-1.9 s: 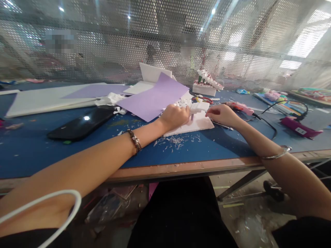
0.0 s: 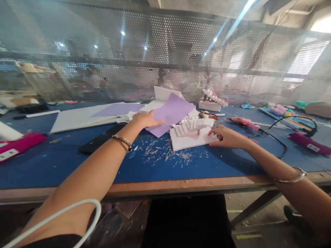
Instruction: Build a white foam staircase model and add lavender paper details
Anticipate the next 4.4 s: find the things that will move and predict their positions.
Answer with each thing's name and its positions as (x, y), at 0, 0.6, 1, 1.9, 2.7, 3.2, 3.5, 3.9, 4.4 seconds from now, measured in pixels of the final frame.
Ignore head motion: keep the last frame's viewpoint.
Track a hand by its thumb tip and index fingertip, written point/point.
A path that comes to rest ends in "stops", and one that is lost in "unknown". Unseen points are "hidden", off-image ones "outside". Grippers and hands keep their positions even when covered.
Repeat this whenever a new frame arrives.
white foam staircase model: (193, 134) (191, 135) (191, 131) (202, 112) (195, 111) (190, 112) (193, 118) stops
lavender paper sheet: (170, 114) (167, 114) (167, 114) (164, 117) (155, 80) (162, 73) (188, 106) (193, 140) (186, 146)
left hand: (165, 121)/(155, 112) (163, 123)/(146, 112) (160, 120)/(143, 117) (150, 110)/(147, 113) (130, 67)/(128, 63) (134, 47)/(130, 43) (157, 119)/(172, 109) (151, 158)/(166, 159) (154, 164)/(166, 165)
right hand: (210, 143)/(209, 136) (206, 138)/(212, 128) (211, 126)/(216, 123) (222, 116)/(222, 113) (209, 114)/(206, 109) (204, 121)/(198, 116) (207, 123)/(205, 110) (228, 142)/(241, 112) (221, 160)/(209, 148)

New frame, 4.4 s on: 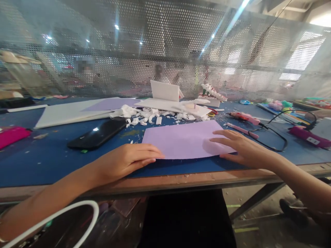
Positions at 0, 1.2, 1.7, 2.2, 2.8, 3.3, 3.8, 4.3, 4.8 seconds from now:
left hand: (152, 159)/(164, 160) (175, 155)/(164, 160) (175, 155)/(166, 158) (173, 154)/(165, 158) (154, 152)/(156, 154) (189, 172)/(201, 158) unknown
right hand: (222, 154)/(210, 142) (200, 154)/(208, 157) (201, 153)/(210, 156) (204, 152)/(212, 154) (217, 152)/(225, 153) (219, 151)/(227, 154) (220, 151)/(225, 152) (210, 193)/(198, 155) (246, 172)/(235, 150)

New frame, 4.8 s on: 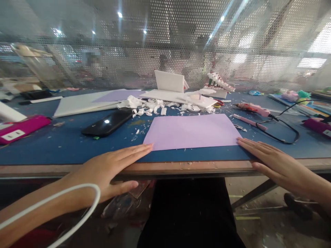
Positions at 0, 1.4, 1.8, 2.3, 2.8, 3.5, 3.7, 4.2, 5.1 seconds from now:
lavender paper sheet: (192, 132) (201, 113) (203, 105) (228, 95) (215, 91) (189, 84) (195, 73) (171, 85) (191, 99)
left hand: (141, 180)/(151, 148) (195, 86)/(188, 90) (181, 76)/(175, 80) (127, 114)/(119, 108) unknown
right hand: (251, 164)/(240, 142) (200, 87)/(202, 95) (206, 75)/(214, 87) (249, 63)/(250, 72) (231, 62)/(229, 71) (208, 33)/(205, 43) (218, 18)/(216, 29) (256, 46)/(253, 54) (201, 50)/(202, 64)

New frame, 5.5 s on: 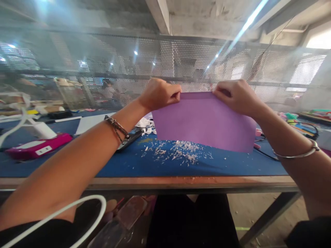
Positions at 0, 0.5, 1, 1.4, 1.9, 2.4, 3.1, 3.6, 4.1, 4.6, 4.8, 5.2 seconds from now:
lavender paper sheet: (203, 120) (215, 121) (207, 122) (194, 122) (175, 118) (180, 120) (204, 118) (183, 177) (217, 167) (206, 169) (206, 177) (202, 186)
left hand: (175, 94)/(173, 98) (147, 85)/(149, 87) (205, 97)/(196, 105) (195, 98)/(186, 105) (175, 97)/(172, 101) (188, 102)/(184, 104) (145, 98)/(142, 101) (165, 86)/(165, 94) unknown
right hand: (215, 92)/(220, 100) (226, 95)/(230, 101) (218, 93)/(213, 96) (222, 97)/(220, 101) (215, 93)/(211, 93) (193, 102)/(196, 107) (220, 103)/(222, 107) (206, 100)/(206, 101) (210, 119)/(204, 129) (198, 132)/(198, 131) (191, 125)/(197, 122) (194, 124)/(199, 125)

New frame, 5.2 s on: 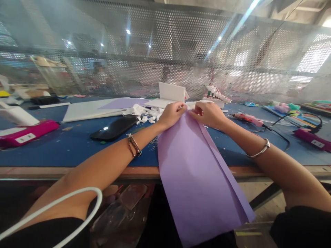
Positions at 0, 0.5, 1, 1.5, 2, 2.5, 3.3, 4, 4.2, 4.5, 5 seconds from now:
lavender paper sheet: (199, 176) (200, 177) (197, 180) (194, 177) (193, 177) (198, 172) (207, 159) (204, 153) (204, 151) (200, 142) (196, 135)
narrow lavender paper strip: hidden hidden hidden hidden hidden hidden (201, 110) (201, 104) (201, 103) (208, 105) (210, 102)
left hand: (188, 107)/(185, 113) (189, 107)/(187, 113) (195, 113)/(192, 116) (195, 106)/(196, 116) (194, 106)/(190, 116) (189, 105)/(184, 114) (186, 105)/(176, 113) (180, 100)/(171, 108) (179, 98)/(170, 106) (173, 95)/(164, 102) (169, 90)/(162, 100)
right hand: (192, 113)/(198, 114) (200, 112)/(203, 118) (195, 112)/(199, 116) (195, 107)/(198, 117) (193, 109)/(199, 119) (189, 111)/(197, 121) (199, 111)/(200, 118) (196, 111)/(201, 121) (199, 111)/(200, 119) (201, 103)/(204, 114) (204, 101)/(207, 112)

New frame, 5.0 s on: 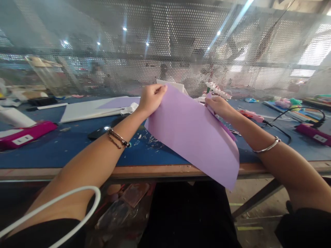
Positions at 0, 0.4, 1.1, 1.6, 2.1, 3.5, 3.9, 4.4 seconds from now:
lavender paper sheet: (195, 133) (194, 129) (193, 122) (189, 118) (184, 114) (178, 107) (128, 57) (157, 107)
narrow lavender paper strip: (209, 99) (205, 101) (213, 98) (216, 97) (220, 94) (236, 102) (229, 99) (213, 96)
left hand: (166, 87)/(159, 97) (163, 85)/(156, 96) (158, 82)/(151, 94) (154, 81)/(148, 92) (149, 80)/(143, 92) (140, 78)/(136, 90) (65, 35)/(53, 19) (152, 112)/(157, 114)
right hand: (203, 98)/(206, 109) (200, 105)/(205, 114) (206, 98)/(216, 107) (206, 100)/(217, 107) (211, 95)/(218, 105) (236, 84)/(233, 93) (223, 85)/(220, 94) (211, 102)/(210, 108)

